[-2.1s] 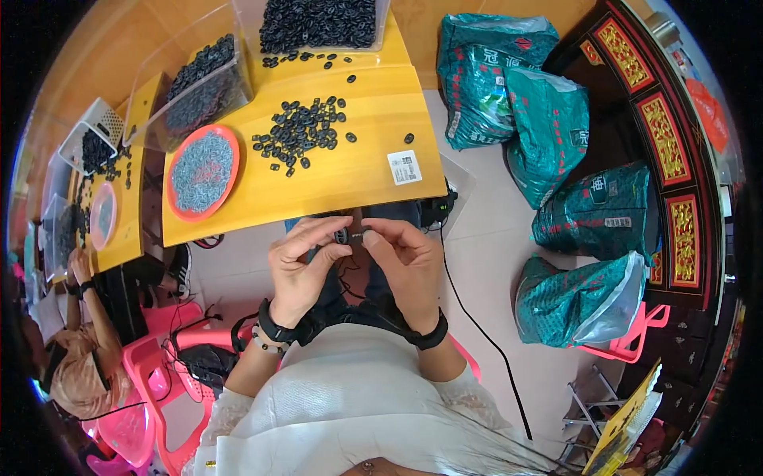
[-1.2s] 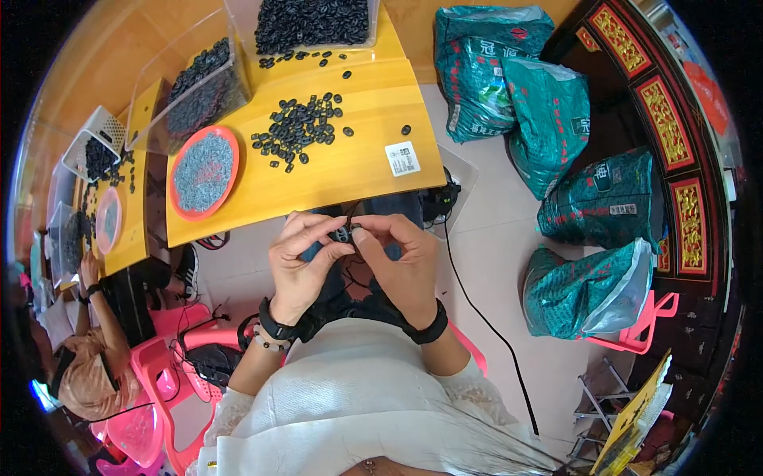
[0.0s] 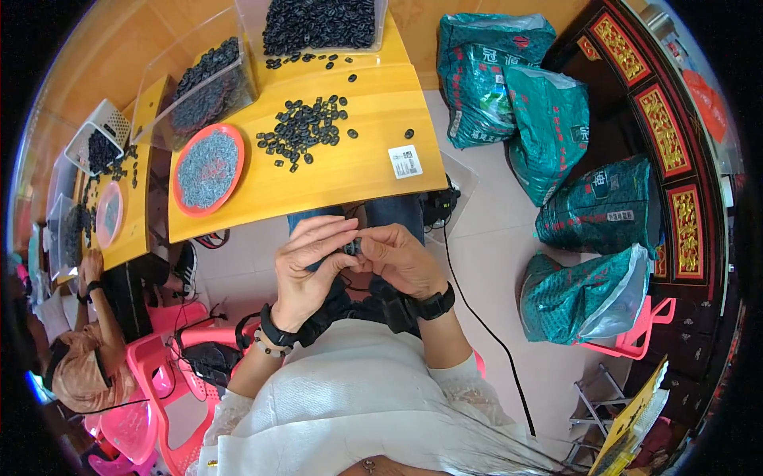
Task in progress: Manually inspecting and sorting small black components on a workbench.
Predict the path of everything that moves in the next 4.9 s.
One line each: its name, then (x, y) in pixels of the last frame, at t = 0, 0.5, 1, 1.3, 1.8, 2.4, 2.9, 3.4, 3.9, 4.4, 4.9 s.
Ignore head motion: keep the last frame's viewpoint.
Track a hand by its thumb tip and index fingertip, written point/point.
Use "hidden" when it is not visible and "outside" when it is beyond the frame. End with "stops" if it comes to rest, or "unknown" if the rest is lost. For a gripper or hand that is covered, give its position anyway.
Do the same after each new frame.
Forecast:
black oval plastic shell: (351, 249) (350, 250) (334, 215) (285, 180) hidden hidden hidden hidden hidden hidden hidden
small black plastic insert: (358, 245) (356, 248) (339, 214) hidden hidden hidden hidden hidden hidden hidden hidden
left hand: (350, 259)/(355, 235) (350, 261)/(355, 238) (341, 233)/(340, 207) (302, 193)/(290, 164) (276, 204)/(280, 188) (285, 211)/(291, 198) (287, 211)/(291, 200) (251, 191)/(252, 183) (210, 193)/(202, 190) (218, 195)/(214, 193) (222, 189)/(216, 188)
right hand: (366, 242)/(346, 241) (366, 243)/(345, 247) (343, 218)/(336, 226) (288, 175)/(298, 184) (201, 35)/(203, 44) (327, 158)/(331, 157) (300, 161)/(305, 163) (294, 160)/(295, 159) (291, 170)/(290, 169) (324, 206)/(324, 201) (327, 213)/(326, 207)

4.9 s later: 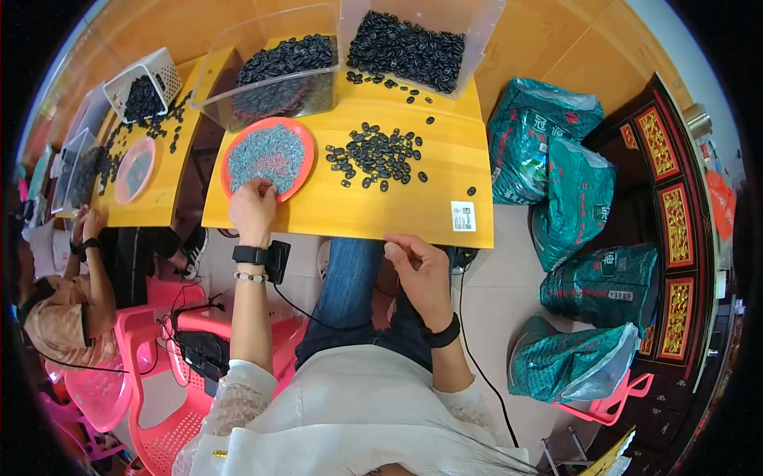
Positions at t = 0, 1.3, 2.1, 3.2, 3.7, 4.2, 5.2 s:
left hand: (273, 188)/(266, 185) (259, 182)/(256, 181) (251, 178)/(252, 181) (260, 186)/(259, 191) (262, 185)/(262, 189) (258, 192)/(259, 195) (345, 218)/(345, 224)
right hand: (390, 248)/(388, 242) (399, 205)/(398, 199) (414, 194)/(414, 197) unknown

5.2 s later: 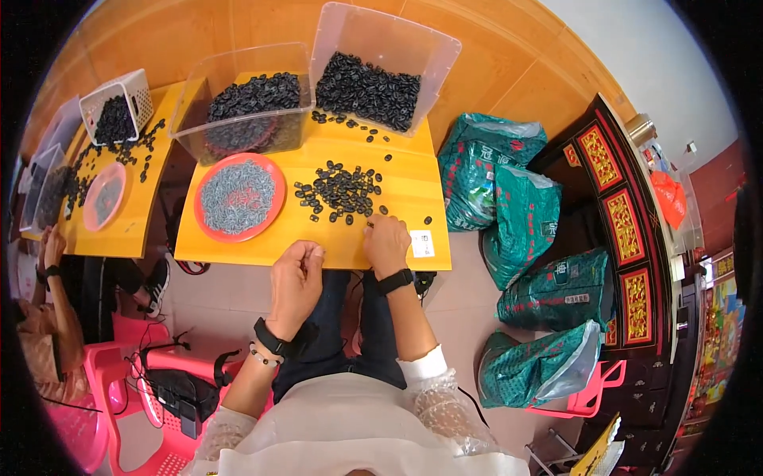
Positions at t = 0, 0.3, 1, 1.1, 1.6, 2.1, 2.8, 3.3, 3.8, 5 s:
small black plastic insert: hidden hidden hidden hidden (383, 274) (380, 280) (376, 269) (377, 267) (377, 269) (389, 248)
left hand: (318, 250)/(317, 255) (321, 252)/(320, 258) (329, 256)/(328, 260) (335, 258)/(334, 261) (354, 264)/(352, 271) (361, 272)/(358, 276) (363, 265)/(361, 278) (365, 264)/(364, 277) (368, 268)/(364, 277) (324, 230)/(323, 217)
right hand: (370, 229)/(373, 224) (368, 227)/(373, 226) (371, 244)/(374, 241) (374, 251)/(374, 246) (391, 277)/(383, 266) (387, 278)/(373, 275) (382, 268)/(376, 264) (384, 270)/(384, 264) (385, 273)/(384, 268) (395, 250)/(394, 245)

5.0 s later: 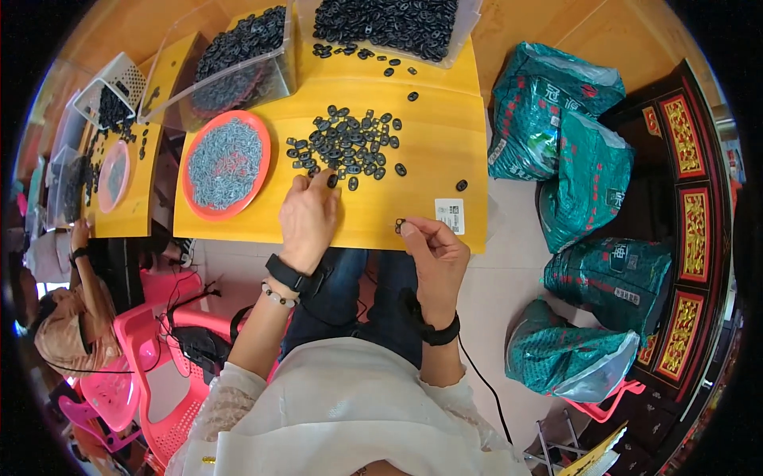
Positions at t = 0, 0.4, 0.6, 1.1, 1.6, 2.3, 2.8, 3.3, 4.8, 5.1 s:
small black plastic insert: (399, 225) (399, 226) (396, 227) (392, 237) (388, 245) (387, 257) (386, 262) (385, 268) (379, 244) (372, 230)
black oval plastic shell: (333, 181) (345, 192) (355, 200) (383, 232) (378, 245) (368, 253) (367, 267) (372, 272) (344, 230) (337, 224)
left hand: (326, 194)/(325, 177) (344, 202)/(341, 192) (352, 207)/(356, 199) (377, 240)/(383, 221) (378, 258)/(382, 228) (368, 268)/(365, 230) (371, 280)/(371, 251) (375, 286)/(376, 258) (337, 225)/(351, 215) (332, 220)/(348, 207)
right hand: (407, 229)/(408, 220) (406, 230)/(406, 221) (403, 230)/(402, 220) (399, 237)/(393, 222) (399, 248)/(391, 234) (394, 262)/(390, 247) (394, 267)/(392, 256) (396, 271)/(396, 259) (387, 246)/(382, 239) (380, 230)/(377, 224)

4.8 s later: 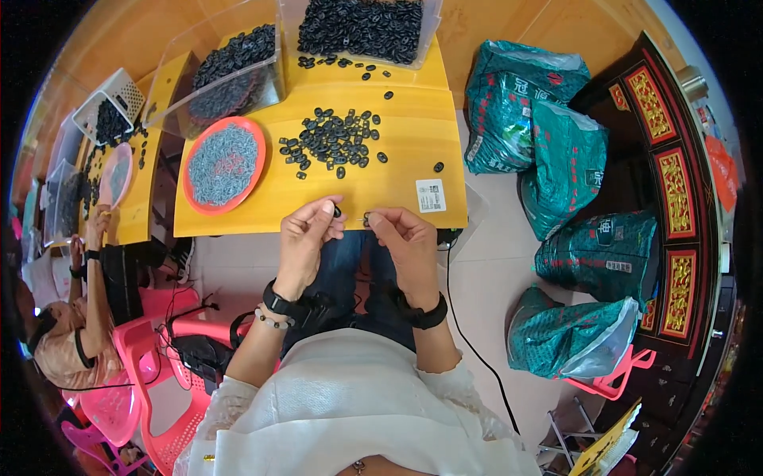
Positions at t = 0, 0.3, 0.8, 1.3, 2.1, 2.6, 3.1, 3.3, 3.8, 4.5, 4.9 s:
small black plastic insert: (367, 219) (361, 210) (353, 222) (360, 229) (358, 240) (363, 250) (365, 254) (367, 258) (368, 262) (351, 234) hidden
black oval plastic shell: (335, 211) (329, 206) (333, 221) (345, 235) (350, 245) (356, 253) (359, 256) (361, 259) (362, 264) (347, 235) hidden
left hand: (328, 207)/(340, 199) (323, 203)/(337, 193) (340, 236)/(340, 203) (350, 251)/(355, 215) (355, 261)/(362, 227) (358, 268)/(367, 237) (359, 271)/(370, 240) (361, 271)/(371, 242) (359, 276)/(376, 247) (351, 247)/(355, 219) (325, 224)/(329, 202)
right hand: (375, 219)/(370, 215) (367, 209)/(365, 205) (363, 225)/(360, 219) (369, 233)/(368, 225) (366, 245)/(362, 238) (371, 251)/(364, 247) (373, 250)/(357, 246) (376, 252)/(354, 253) (379, 259)/(367, 266) (356, 234)/(351, 242) (347, 128)/(349, 141)

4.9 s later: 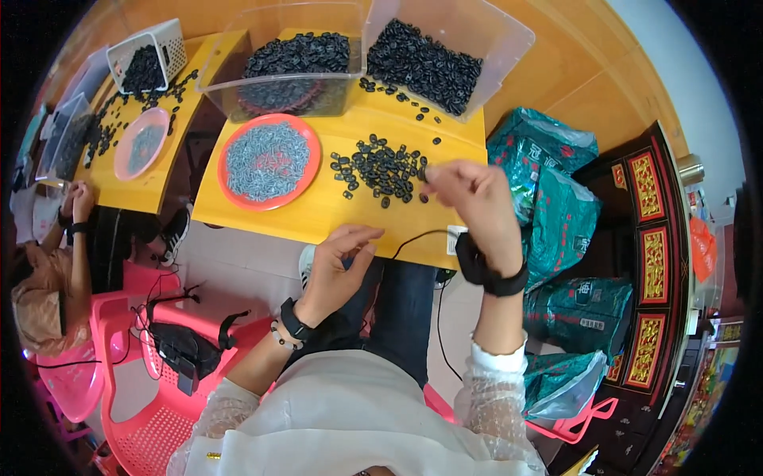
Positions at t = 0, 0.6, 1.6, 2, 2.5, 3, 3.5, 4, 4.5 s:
black oval plastic shell: hidden hidden hidden (372, 215) (373, 237) hidden hidden hidden hidden
left hand: (371, 249)/(380, 230) (347, 249)/(356, 238) (354, 248)/(360, 238) (353, 221)/(365, 222) (360, 234)/(367, 238) (354, 238)/(359, 241) (269, 193)/(259, 192) (269, 186)/(265, 189) (271, 182)/(273, 188)
right hand: (433, 173)/(426, 184) (354, 30)/(350, 36) (389, 193)/(394, 190) (377, 224)/(376, 211) (375, 250)/(380, 227) (397, 240)/(395, 242) (411, 234)/(415, 243) (389, 217)/(398, 212) (351, 198)/(350, 197)

